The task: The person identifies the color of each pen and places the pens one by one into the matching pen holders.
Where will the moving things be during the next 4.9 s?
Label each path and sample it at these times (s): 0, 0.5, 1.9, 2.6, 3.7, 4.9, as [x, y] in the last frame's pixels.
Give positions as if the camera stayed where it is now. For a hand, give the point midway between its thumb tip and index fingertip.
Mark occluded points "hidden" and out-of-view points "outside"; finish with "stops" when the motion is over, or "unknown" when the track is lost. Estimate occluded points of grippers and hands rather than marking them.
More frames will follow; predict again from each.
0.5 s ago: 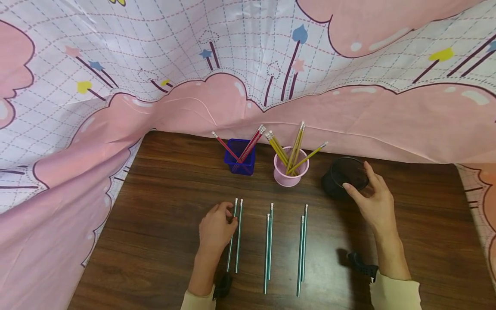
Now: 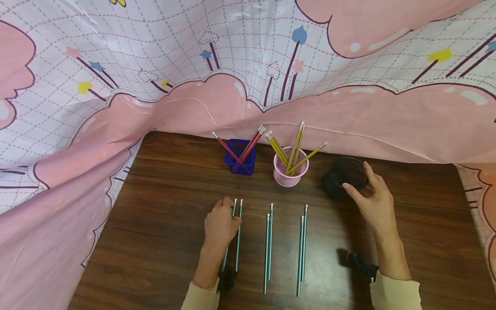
green pencil: [229, 235] [246, 225] [287, 198] [310, 188] [333, 160] [336, 149]
left hand: [237, 211] [251, 201] [294, 175] [318, 164] [340, 133] [337, 124]

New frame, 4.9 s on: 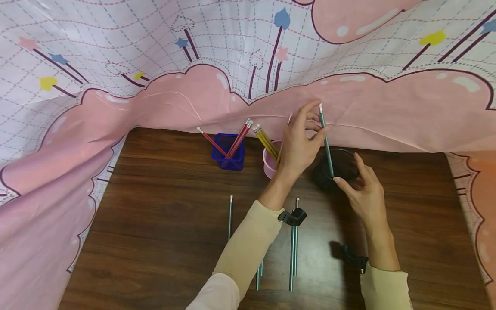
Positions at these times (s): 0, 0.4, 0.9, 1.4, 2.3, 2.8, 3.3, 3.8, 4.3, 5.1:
green pencil: [326, 141] [335, 152] stops
green pencil: [230, 222] [230, 222] [230, 222] [230, 222] [230, 222] [230, 222] [230, 222] [215, 241] [211, 245] [234, 234]
left hand: [326, 115] [332, 122] [318, 128] [272, 149] [229, 199] [229, 213] [232, 218] [233, 218] [230, 220] [246, 207]

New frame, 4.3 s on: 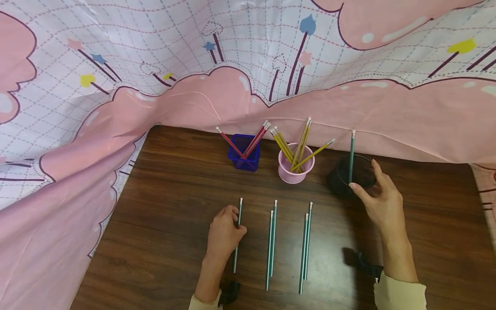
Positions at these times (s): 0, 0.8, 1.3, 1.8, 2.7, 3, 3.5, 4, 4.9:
green pencil: [237, 235] [260, 223] [276, 213] [285, 206] [296, 198] [304, 191] [310, 185] [320, 174] [330, 155]
left hand: [243, 219] [260, 207] [275, 200] [283, 194] [296, 183] [305, 177] [309, 172] [322, 161] [332, 143]

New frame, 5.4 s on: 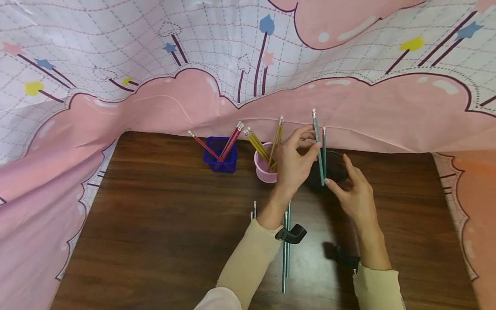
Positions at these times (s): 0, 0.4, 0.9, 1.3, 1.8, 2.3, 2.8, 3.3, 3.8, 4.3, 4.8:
green pencil: [251, 216] [251, 216] [251, 216] [251, 216] [251, 216] [251, 216] [251, 216] [251, 216] [251, 216] [249, 253] [238, 250]
left hand: [320, 134] [325, 130] [317, 137] [282, 164] [259, 186] [254, 194] [247, 206] [250, 213] [253, 221] [254, 222] [246, 219]

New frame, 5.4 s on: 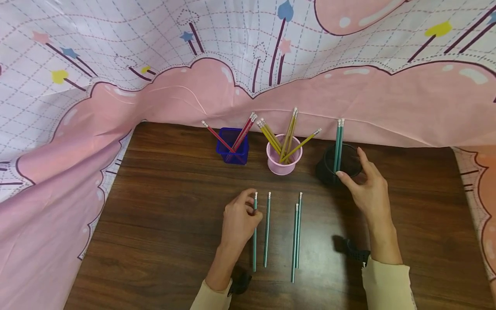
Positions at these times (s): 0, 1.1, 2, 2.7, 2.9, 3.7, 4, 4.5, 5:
green pencil: [255, 232] [273, 220] [282, 212] [295, 198] [300, 184] [309, 167] [310, 162] [312, 153] [314, 147]
left hand: [259, 201] [275, 187] [284, 179] [296, 168] [299, 156] [306, 139] [304, 135] [305, 128] [309, 121]

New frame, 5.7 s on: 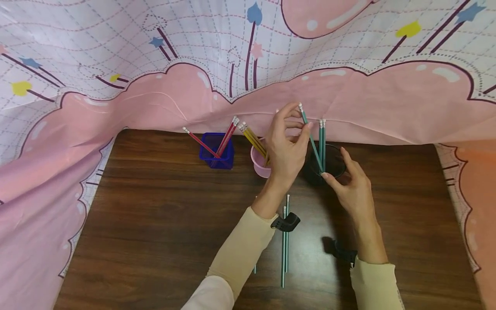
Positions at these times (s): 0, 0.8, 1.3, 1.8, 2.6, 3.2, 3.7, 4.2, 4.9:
green pencil: [312, 139] [319, 148] stops
green pencil: [255, 270] [255, 270] [255, 270] [255, 270] [255, 270] [255, 270] [255, 270] [255, 270] [250, 216]
left hand: [307, 114] [317, 119] [306, 126] [288, 139] [267, 163] [261, 184] [264, 199] [262, 203] [257, 215]

